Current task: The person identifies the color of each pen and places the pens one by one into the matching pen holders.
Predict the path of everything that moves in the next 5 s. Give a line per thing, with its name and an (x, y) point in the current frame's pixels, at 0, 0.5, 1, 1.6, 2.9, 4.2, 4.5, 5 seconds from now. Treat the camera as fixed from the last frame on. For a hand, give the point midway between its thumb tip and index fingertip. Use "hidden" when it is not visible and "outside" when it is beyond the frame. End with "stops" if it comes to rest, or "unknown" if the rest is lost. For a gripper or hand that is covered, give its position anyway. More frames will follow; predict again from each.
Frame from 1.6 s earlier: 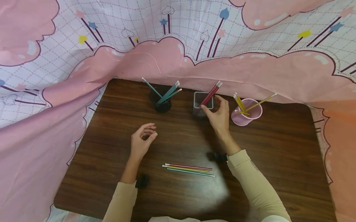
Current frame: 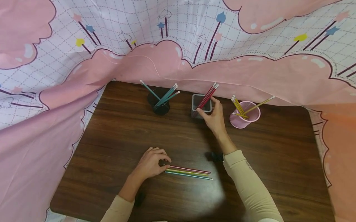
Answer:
red pencil: (187, 169) (185, 166) (179, 155) (173, 143) (178, 107) (188, 102) (193, 104) (193, 104)
left hand: (173, 164) (173, 161) (167, 152) (160, 139) (167, 104) (182, 93) (182, 93) (179, 98)

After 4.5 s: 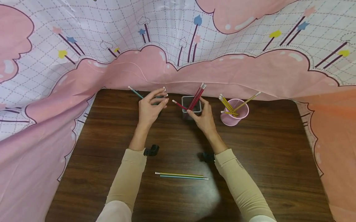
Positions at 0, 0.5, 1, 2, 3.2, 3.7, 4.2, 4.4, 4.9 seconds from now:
left hand: (168, 96) (166, 101) (163, 115) (151, 131) (155, 155) (160, 167) (162, 172) (163, 172) (163, 165)
right hand: (196, 104) (197, 105) (204, 111) (213, 123) (242, 120) (242, 112) stops

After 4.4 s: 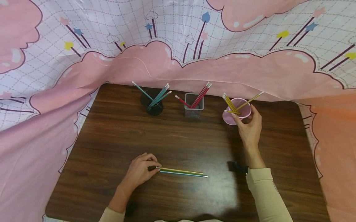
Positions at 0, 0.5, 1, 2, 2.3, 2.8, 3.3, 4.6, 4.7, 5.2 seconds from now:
yellow pencil: (180, 171) (181, 167) (181, 151) (198, 113) (206, 104) (219, 95) (225, 101) (229, 106) stops
left hand: (164, 168) (164, 161) (166, 146) (183, 106) (190, 97) (206, 88) (218, 92) (209, 99) (207, 99) (190, 104)
right hand: (243, 110) (243, 110) (243, 110) (243, 110) (243, 110) (243, 110) (243, 110) (241, 116) (241, 117) (228, 133)

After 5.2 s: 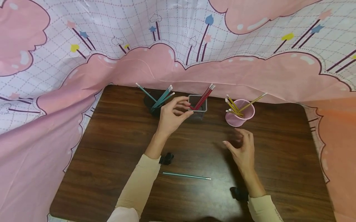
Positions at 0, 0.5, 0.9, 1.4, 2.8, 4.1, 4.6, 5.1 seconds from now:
teal pencil: (186, 176) (186, 176) (186, 176) (187, 175) (194, 143) (177, 94) (166, 96) (162, 99)
left hand: (193, 106) (175, 106) (162, 107) (154, 105) (153, 102) stops
right hand: (231, 135) (220, 150) (213, 162) (207, 175) (214, 140) (191, 90) (176, 85) unknown

